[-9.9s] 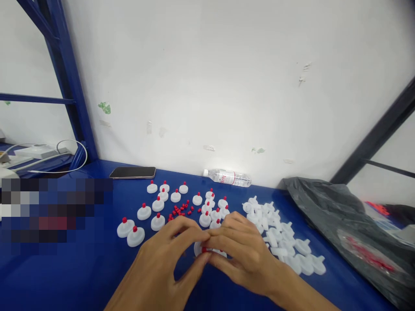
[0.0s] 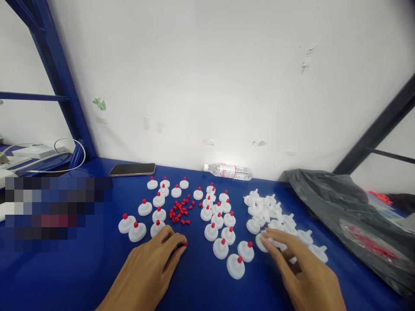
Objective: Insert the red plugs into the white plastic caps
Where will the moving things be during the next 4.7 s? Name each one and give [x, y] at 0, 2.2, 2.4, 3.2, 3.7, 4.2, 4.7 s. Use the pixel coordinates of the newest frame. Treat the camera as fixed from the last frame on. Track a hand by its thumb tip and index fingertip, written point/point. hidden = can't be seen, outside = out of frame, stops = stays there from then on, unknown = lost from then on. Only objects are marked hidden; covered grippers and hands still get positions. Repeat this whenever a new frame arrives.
white plastic cap: [263, 242] hidden [201, 309] [266, 239] [238, 236] stops
white plastic cap: [253, 226] [253, 226] [253, 226] [253, 226] [253, 226] [256, 238] [251, 240]
small red plug: [185, 244] [201, 302] [221, 284] [277, 236] [242, 227] stops
left hand: [176, 243]/[186, 246] [204, 306]/[208, 253] outside/[217, 294] [179, 248]/[187, 230] [172, 237]/[182, 221] [175, 241]/[183, 242] [179, 244]/[184, 244]

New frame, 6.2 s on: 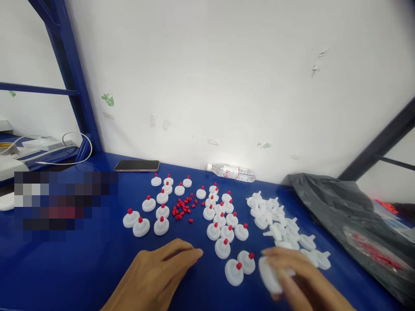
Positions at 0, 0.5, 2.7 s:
white plastic cap: [232, 262] [207, 285] [175, 248]
white plastic cap: [276, 232] [276, 232] [284, 244]
small red plug: hidden [200, 262] [182, 246]
left hand: [184, 257]/[204, 253] [193, 262]/[207, 262] [183, 249]/[188, 244]

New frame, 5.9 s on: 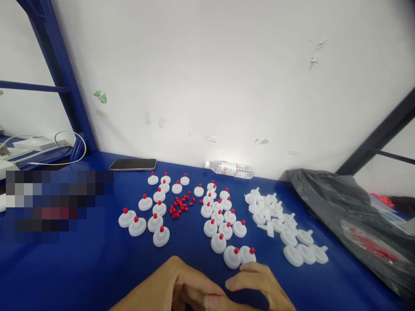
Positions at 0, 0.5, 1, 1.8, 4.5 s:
white plastic cap: hidden hidden [195, 259] hidden [155, 234]
white plastic cap: [269, 228] [269, 228] [269, 228] [273, 237] [268, 245]
small red plug: hidden hidden [195, 264] hidden [154, 229]

